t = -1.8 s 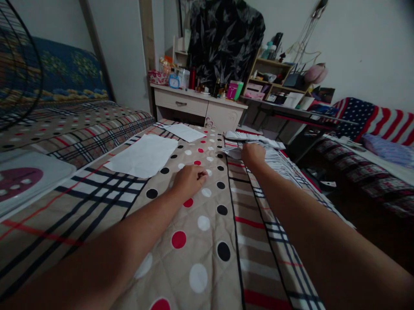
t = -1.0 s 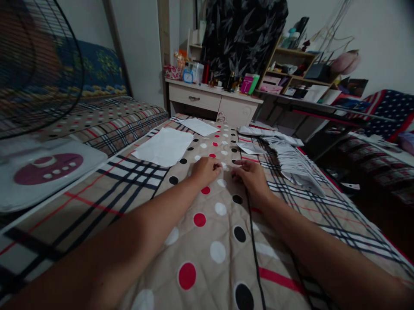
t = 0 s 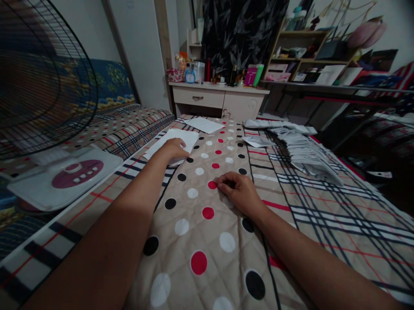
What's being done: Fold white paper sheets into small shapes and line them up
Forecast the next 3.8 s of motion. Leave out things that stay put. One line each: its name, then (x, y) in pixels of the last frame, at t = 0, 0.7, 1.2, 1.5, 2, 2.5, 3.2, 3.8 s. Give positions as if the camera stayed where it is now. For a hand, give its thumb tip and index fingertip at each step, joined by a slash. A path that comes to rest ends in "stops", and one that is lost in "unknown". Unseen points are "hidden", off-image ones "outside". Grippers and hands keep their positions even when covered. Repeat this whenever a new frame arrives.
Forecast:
white paper sheet with black print: (176, 139) (182, 143) (198, 157) (218, 179) (234, 161) (239, 157) (237, 159) (225, 159)
left hand: (188, 156)/(184, 147) (178, 162)/(178, 160) (212, 155)/(209, 151) (248, 169)/(247, 170) (205, 165)/(222, 162) (224, 157)/(223, 156) (231, 172)/(239, 162) (225, 164)/(218, 154)
right hand: (220, 185)/(216, 184) (219, 185)/(216, 185) (223, 181)/(219, 175) (230, 177)/(225, 170) (247, 170)/(244, 166) (255, 158)/(253, 158) (225, 166)/(227, 153) (235, 157)/(242, 150)

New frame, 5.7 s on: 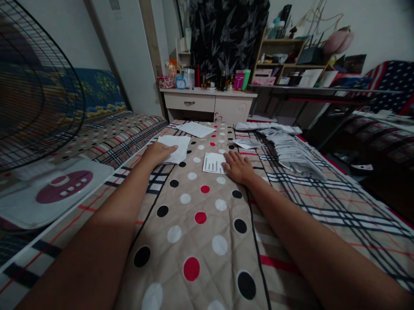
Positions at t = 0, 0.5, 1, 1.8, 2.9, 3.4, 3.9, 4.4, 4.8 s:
left hand: (178, 149)/(174, 150) (215, 165)/(210, 156) (203, 154)/(203, 151) (215, 161)/(209, 154) (204, 145)/(207, 155) (215, 161)/(211, 157) (210, 162)/(206, 158) (233, 180)/(237, 172) (205, 166)/(212, 166)
right hand: (224, 162)/(225, 154) (226, 163)/(228, 154) (243, 160)/(244, 155) (240, 156)/(244, 147) (240, 155)/(243, 159) (236, 160)/(238, 161) (233, 165)/(235, 162) (242, 161)/(243, 159) (239, 164)/(236, 152)

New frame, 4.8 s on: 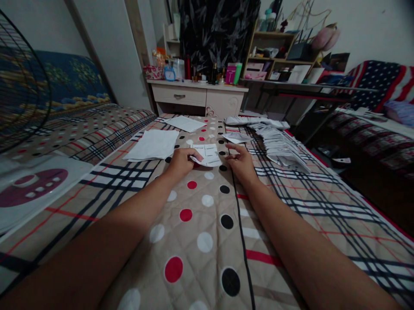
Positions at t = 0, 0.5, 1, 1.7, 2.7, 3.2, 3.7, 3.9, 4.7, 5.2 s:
white paper sheet with black print: (206, 155) (208, 157) (209, 155) (210, 155) (215, 156) (211, 156) stops
left hand: (193, 162)/(201, 161) (204, 174)/(204, 168) (193, 163)/(200, 167) (201, 162)/(201, 153) (205, 166)/(209, 165) (198, 161)/(203, 163) (208, 164)/(204, 162) stops
right hand: (228, 158)/(225, 147) (214, 166)/(214, 163) (214, 168)/(212, 163) (214, 163)/(214, 165) (236, 159)/(232, 151) (221, 159)/(220, 158) (220, 160)/(220, 153) (222, 160)/(221, 153) (203, 170)/(216, 155) (202, 172)/(204, 158)

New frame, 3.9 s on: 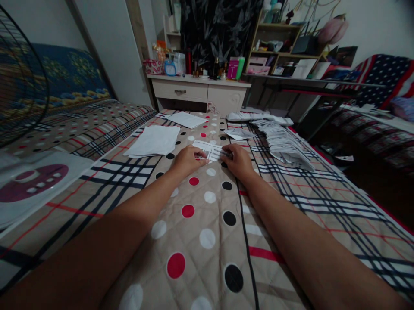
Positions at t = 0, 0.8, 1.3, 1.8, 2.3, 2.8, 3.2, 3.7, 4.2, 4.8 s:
white paper sheet with black print: (212, 152) (210, 152) (212, 150) (210, 152) (210, 160) stops
left hand: (208, 162)/(205, 158) (206, 162)/(204, 156) (207, 161)/(205, 156) (197, 154)/(204, 151) (204, 158)/(204, 154) (205, 162)/(205, 148) (206, 161)/(204, 150) (208, 162)/(204, 161) (198, 158)/(196, 151) (203, 158)/(202, 149)
right hand: (224, 157)/(223, 150) (204, 166)/(218, 151) (204, 169)/(206, 154) (212, 161)/(206, 163) (217, 159)/(215, 156) (215, 161)/(220, 150) (218, 160)/(219, 151) (215, 159)/(216, 160) (225, 160)/(231, 154) (221, 159)/(227, 150)

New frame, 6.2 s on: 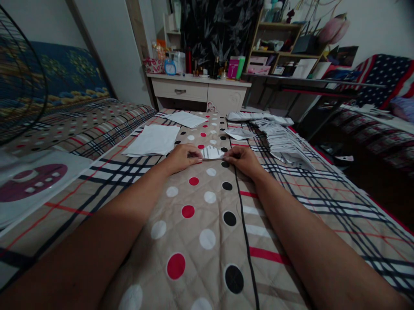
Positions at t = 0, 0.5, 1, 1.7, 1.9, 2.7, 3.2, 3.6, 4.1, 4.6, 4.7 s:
left hand: (201, 159)/(203, 159) (194, 150)/(193, 153) (204, 154)/(200, 159) (194, 158)/(197, 154) (192, 157)/(199, 157) (192, 156)/(198, 158) (226, 169)/(225, 159) (213, 180)/(214, 166) (209, 177)/(220, 165) (193, 158)/(193, 158) (192, 153)/(195, 152)
right hand: (225, 159)/(224, 158) (229, 154)/(228, 151) (225, 153)/(226, 154) (230, 154)/(232, 155) (235, 154)/(232, 153) (203, 169)/(225, 155) (213, 170)/(223, 154) (210, 167)/(225, 154) (209, 167)/(224, 154) (212, 163)/(222, 160) (216, 160)/(221, 158)

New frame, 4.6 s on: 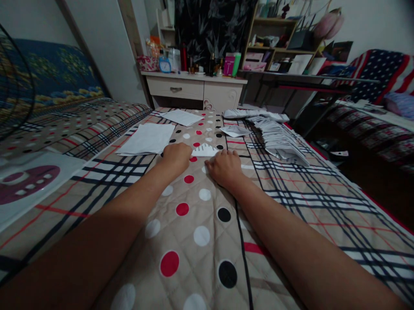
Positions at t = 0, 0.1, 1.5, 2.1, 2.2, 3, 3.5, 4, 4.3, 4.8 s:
white paper sheet with black print: (205, 151) (205, 149) (211, 139) (207, 146) (206, 146) (208, 152) (213, 149) stops
left hand: (188, 156)/(188, 156) (187, 151)/(191, 150) (203, 142)/(203, 137) (210, 144)/(211, 153) (210, 144)/(210, 154) (208, 153)/(212, 152) (206, 153)/(216, 134) (204, 153)/(212, 154) (202, 150)/(208, 152) (205, 154)/(206, 158)
right hand: (207, 161)/(218, 157) (212, 158)/(216, 156) (217, 146)/(216, 152) (205, 154)/(203, 148) (206, 153)/(203, 148) (208, 147)/(213, 153) (217, 146)/(219, 156) (220, 144)/(221, 153) (224, 142)/(222, 151) (219, 155)/(219, 145)

